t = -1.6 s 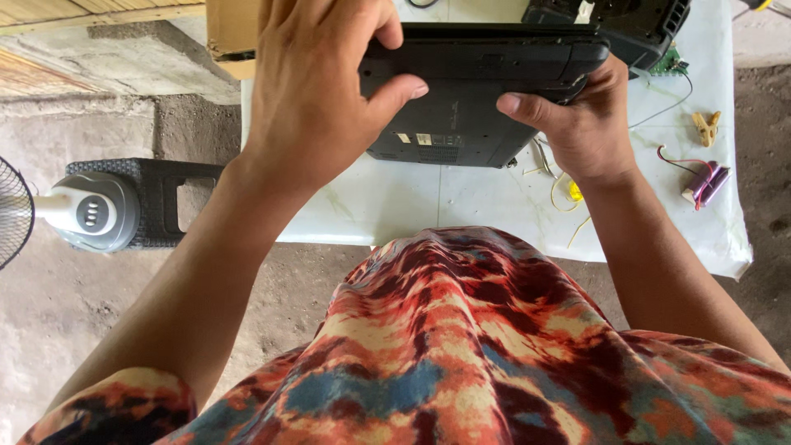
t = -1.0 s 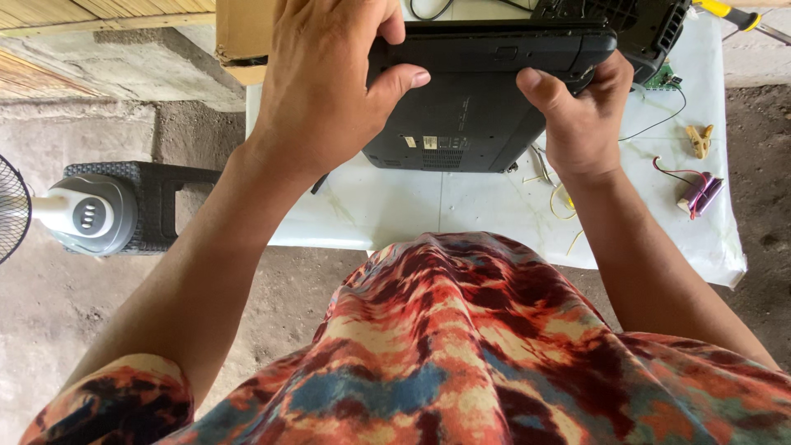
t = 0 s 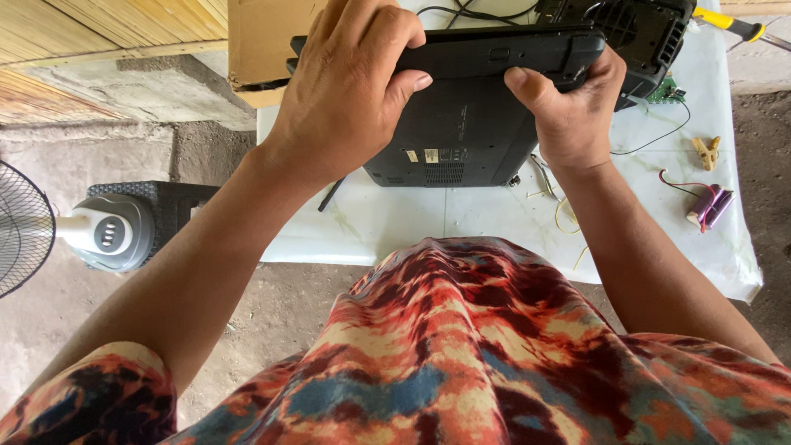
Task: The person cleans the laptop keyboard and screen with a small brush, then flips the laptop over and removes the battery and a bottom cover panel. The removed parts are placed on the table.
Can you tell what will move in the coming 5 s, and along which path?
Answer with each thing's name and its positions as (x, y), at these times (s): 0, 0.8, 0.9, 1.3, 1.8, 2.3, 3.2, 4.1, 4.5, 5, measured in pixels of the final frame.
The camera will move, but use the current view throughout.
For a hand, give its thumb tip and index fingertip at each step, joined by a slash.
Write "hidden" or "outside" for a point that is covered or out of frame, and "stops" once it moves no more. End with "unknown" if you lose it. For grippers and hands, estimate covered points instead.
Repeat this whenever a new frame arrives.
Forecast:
black laptop: (455, 104) (456, 108) (457, 108) (458, 98) (453, 93) (448, 94) (450, 96) (467, 117) (465, 123) (461, 126)
black plastic cover strip: (488, 54) (497, 39) (499, 35) (509, 20) (495, 22) (486, 25) (490, 18) (496, 52) (500, 56) (496, 65)
right hand: (513, 73)/(530, 78) (516, 63)/(532, 54) (518, 57)/(533, 51) (538, 43)/(545, 44) (540, 40)/(545, 46) (552, 50)/(549, 54) (556, 44)/(553, 47) (543, 78)/(540, 76) (541, 83)/(541, 82) (528, 90)/(535, 86)

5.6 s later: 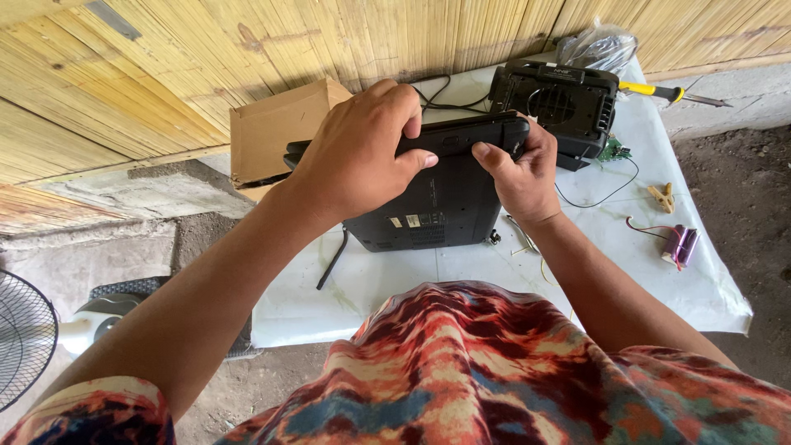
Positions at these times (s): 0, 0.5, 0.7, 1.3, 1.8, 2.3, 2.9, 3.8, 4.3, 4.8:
black laptop: (426, 182) (428, 180) (429, 180) (430, 174) (427, 174) (435, 184) (438, 188) (418, 177) (425, 169) (417, 155)
black plastic cover strip: (450, 135) (450, 135) (451, 133) (453, 130) (453, 130) (469, 128) (472, 127) (419, 92) (385, 116) (405, 155)
left hand: (429, 160)/(402, 135) (430, 158)/(405, 133) (436, 154)/(407, 130) (436, 147)/(418, 122) (432, 146)/(413, 125) (479, 139)/(457, 123) (486, 132)/(465, 121) (432, 33)/(449, 45) (383, 50)/(419, 56) (436, 162)/(427, 109)
right hand: (479, 145)/(487, 147) (471, 150)/(480, 141) (472, 146)/(480, 139) (486, 141)/(490, 140) (483, 139)/(485, 136) (491, 142)/(491, 141) (502, 136)/(494, 141) (508, 124)/(503, 140) (477, 140)/(475, 123) (468, 143)/(469, 121)

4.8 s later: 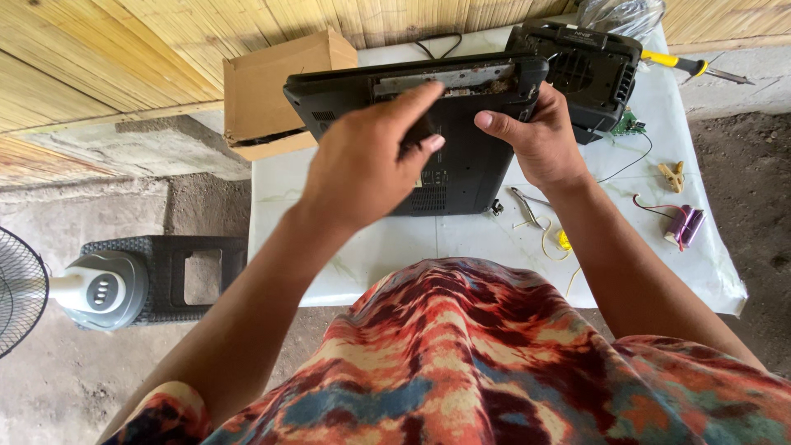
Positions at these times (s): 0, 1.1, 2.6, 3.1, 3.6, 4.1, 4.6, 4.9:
black laptop: (426, 130) (391, 138) (403, 137) (412, 133) (389, 135) (391, 122) (401, 121) (409, 117)
black plastic cover strip: (418, 129) (457, 95) (415, 210) stops
small black brush: (344, 234) (344, 234) (329, 204) (281, 169) (284, 154) (272, 121) (377, 92) (327, 81)
left hand: (450, 138)/(444, 78) (474, 92)/(461, 102) (334, 225)/(322, 218) (288, 189)/(292, 199) (283, 171)/(291, 169) (335, 93)/(302, 136) (419, 82)/(387, 121) (375, 71)/(340, 115)
right hand: (482, 119)/(485, 95) (468, 125)/(470, 105) (460, 123)/(464, 93) (476, 121)/(482, 93) (444, 119)/(471, 82) (444, 105)/(449, 82) (445, 109)/(446, 84) (457, 107)/(458, 87)

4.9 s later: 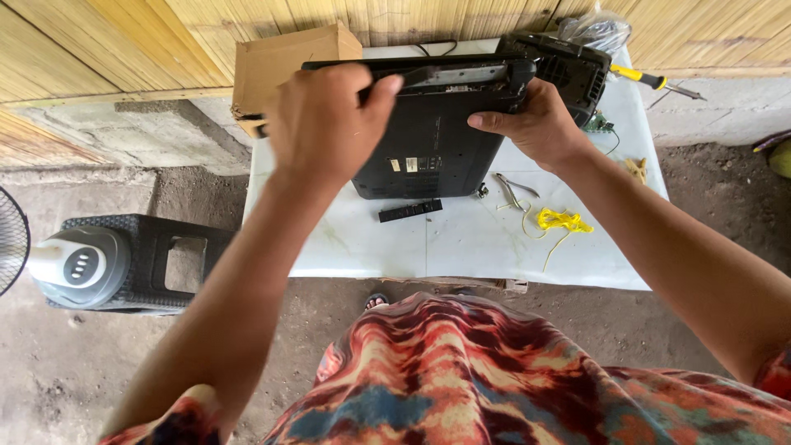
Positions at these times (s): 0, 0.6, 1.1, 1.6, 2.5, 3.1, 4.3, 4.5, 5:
black laptop: (423, 126) (432, 127) (448, 128) (457, 120) (458, 119) (462, 117) (441, 130) (429, 127) (432, 121)
small black brush: (365, 91) (445, 91) (482, 79) (500, 97) (474, 66) (464, 64) (442, 48) hidden hidden
left hand: (403, 81)/(362, 123) (467, 79)/(430, 110) (502, 86)/(459, 106) (521, 96)/(473, 118) (505, 96)/(466, 77) (478, 77)/(452, 73) (483, 46)/(442, 63) (502, 54)/(469, 71) (466, 78)/(441, 92)
right hand: (473, 121)/(474, 100) (477, 120)/(475, 100) (493, 126)/(494, 101) (515, 115)/(522, 88) (528, 101)/(554, 48) (535, 96)/(541, 88) (521, 106)/(528, 59) (515, 105)/(515, 62) (512, 102)/(509, 59)

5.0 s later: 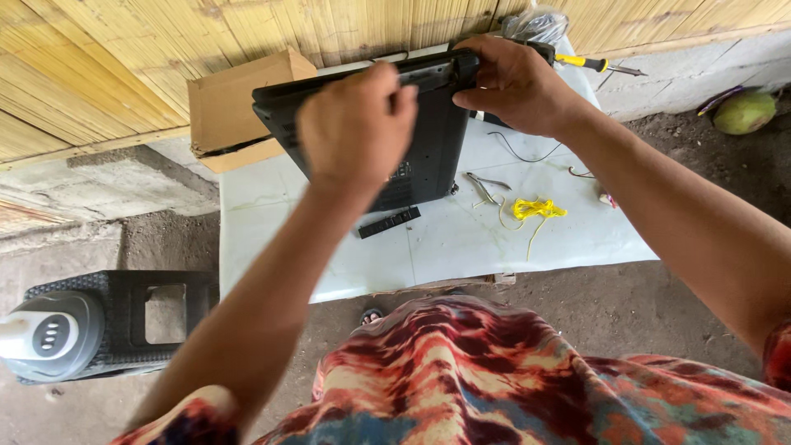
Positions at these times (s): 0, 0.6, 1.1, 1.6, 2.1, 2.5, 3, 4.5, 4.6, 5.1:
black laptop: (386, 130) (377, 132) (386, 139) (385, 139) (380, 137) (373, 141) (365, 145) (381, 129) (382, 129) (386, 134)
small black brush: hidden hidden (302, 128) (277, 131) (271, 138) (266, 144) (241, 167) (333, 94) (335, 95) (341, 97)
left hand: (408, 85)/(385, 102) (431, 97)/(409, 115) (404, 85)/(390, 108) (395, 89)/(378, 95) (400, 86)/(385, 95) (343, 111)/(318, 133) (321, 143)/(293, 160) (374, 111)/(340, 88) (376, 113)/(339, 87) (381, 121)/(343, 93)
right hand: (460, 102)/(450, 60) (461, 104)/(451, 64) (458, 108)/(450, 65) (457, 111)/(449, 68) (457, 109)/(453, 66) (460, 107)/(455, 67) (458, 109)/(452, 66) (473, 103)/(472, 49) (476, 101)/(486, 56) (464, 107)/(471, 104)

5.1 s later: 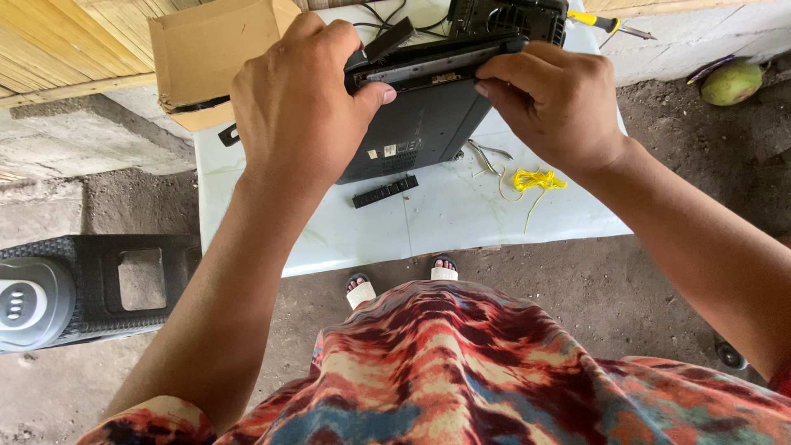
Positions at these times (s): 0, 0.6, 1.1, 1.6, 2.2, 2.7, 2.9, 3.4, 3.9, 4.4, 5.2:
black laptop: (395, 109) (400, 110) (380, 114) (390, 119) (385, 108) (377, 89) (381, 90) (363, 98) (365, 104) (388, 86) (433, 61)
small black brush: (346, 62) (351, 57) (349, 60) (318, 59) (307, 38) (322, 46) (344, 44) (401, 25) (391, 49) (360, 59) (348, 190)
left hand: (390, 93)/(349, 58) (387, 80)/(350, 53) (358, 59)/(341, 55) (336, 61)/(322, 51) (332, 38)/(302, 10) (322, 56)/(327, 96) (358, 44)/(364, 90) (388, 27)/(394, 64) (380, 47)/(378, 79) (357, 54)/(354, 90) (370, 197)/(354, 185)
right hand: (485, 82)/(493, 78) (456, 93)/(468, 73) (388, 73)/(418, 47) (375, 61)/(391, 35) (405, 54)/(420, 10) (406, 77)/(413, 6) (404, 74)/(412, 15) (402, 72)/(417, 22) (405, 79)/(416, 30) (436, 85)/(437, 48) outside

